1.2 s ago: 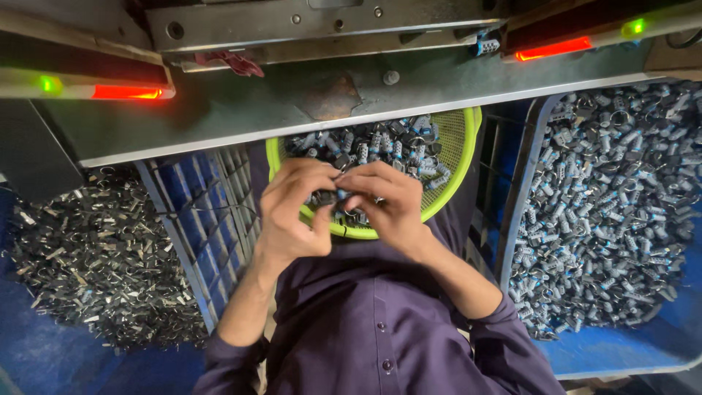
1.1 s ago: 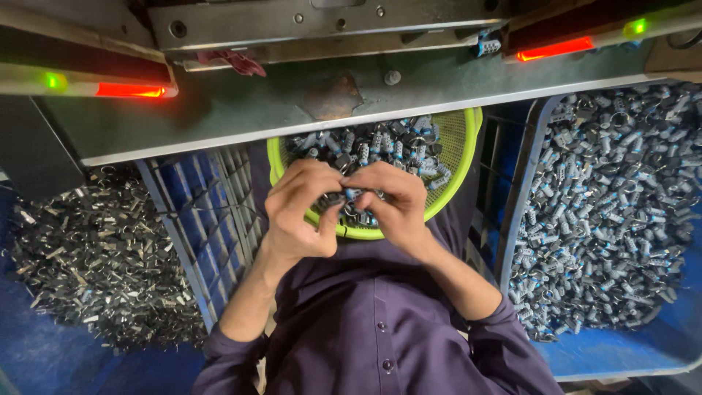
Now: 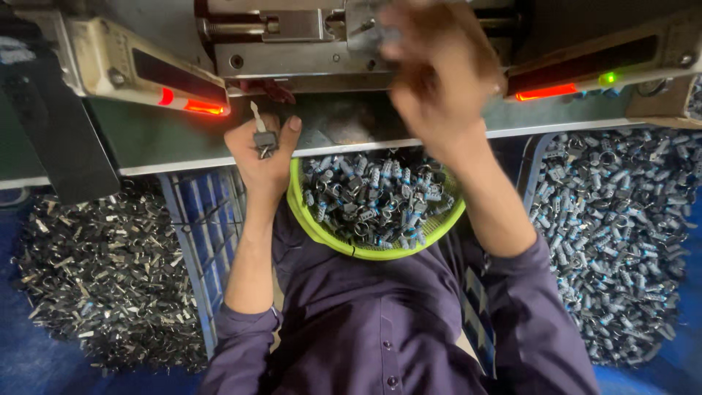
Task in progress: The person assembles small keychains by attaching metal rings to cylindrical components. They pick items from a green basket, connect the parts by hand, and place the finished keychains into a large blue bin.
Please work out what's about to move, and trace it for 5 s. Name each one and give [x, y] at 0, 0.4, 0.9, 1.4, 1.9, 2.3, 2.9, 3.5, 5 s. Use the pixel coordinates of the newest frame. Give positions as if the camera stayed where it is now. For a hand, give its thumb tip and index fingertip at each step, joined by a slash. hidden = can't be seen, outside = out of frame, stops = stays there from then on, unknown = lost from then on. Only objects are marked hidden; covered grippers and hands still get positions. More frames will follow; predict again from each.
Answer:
black-headed keys on ring: [263, 138] [265, 138] [323, 212] [328, 213] hidden hidden hidden hidden hidden
grey and blue lock cylinder: [385, 34] [373, 21] hidden hidden hidden hidden hidden hidden hidden
grey and blue lock cylinder: hidden hidden hidden [368, 197] [386, 187] [394, 73] hidden hidden hidden
black-headed keys on ring: hidden hidden hidden hidden hidden [328, 207] [336, 209] [345, 210] [254, 193]
left hand: [296, 122]/[272, 154] [295, 118]/[273, 152] [359, 187]/[353, 189] [366, 200]/[355, 185] [307, 284]/[295, 271] [344, 207]/[344, 197] [363, 191]/[358, 179] [363, 210]/[361, 199] [297, 160]/[292, 175]
right hand: [421, 65]/[412, 56] [412, 67]/[389, 54] [351, 220]/[348, 198] [381, 197]/[379, 184] [382, 188]/[397, 180] [411, 87]/[417, 74] unknown

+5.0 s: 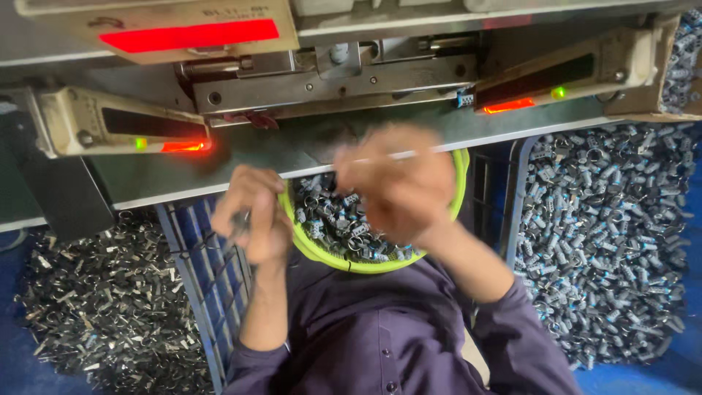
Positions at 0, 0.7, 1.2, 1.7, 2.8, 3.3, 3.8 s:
black-headed keys on ring: [242, 218] [296, 233] hidden hidden hidden hidden hidden
grey and blue lock cylinder: hidden [335, 214] [365, 109] [342, 56] hidden hidden hidden
black-headed keys on ring: hidden hidden hidden [327, 222] [319, 221] [315, 220] [302, 240]
grey and blue lock cylinder: hidden hidden hidden hidden [377, 220] [395, 171] [339, 52]
left hand: [281, 184]/[279, 198] [320, 219]/[315, 212] [269, 267]/[288, 255] [342, 215]/[337, 210] [356, 228]/[365, 219] [320, 216]/[320, 212] [313, 229]/[317, 240]
right hand: [360, 167]/[345, 163] [347, 214]/[346, 201] [382, 108]/[388, 102] [389, 79]/[369, 69] [377, 227]/[393, 214] [390, 169]/[416, 158] [361, 48]/[349, 47]

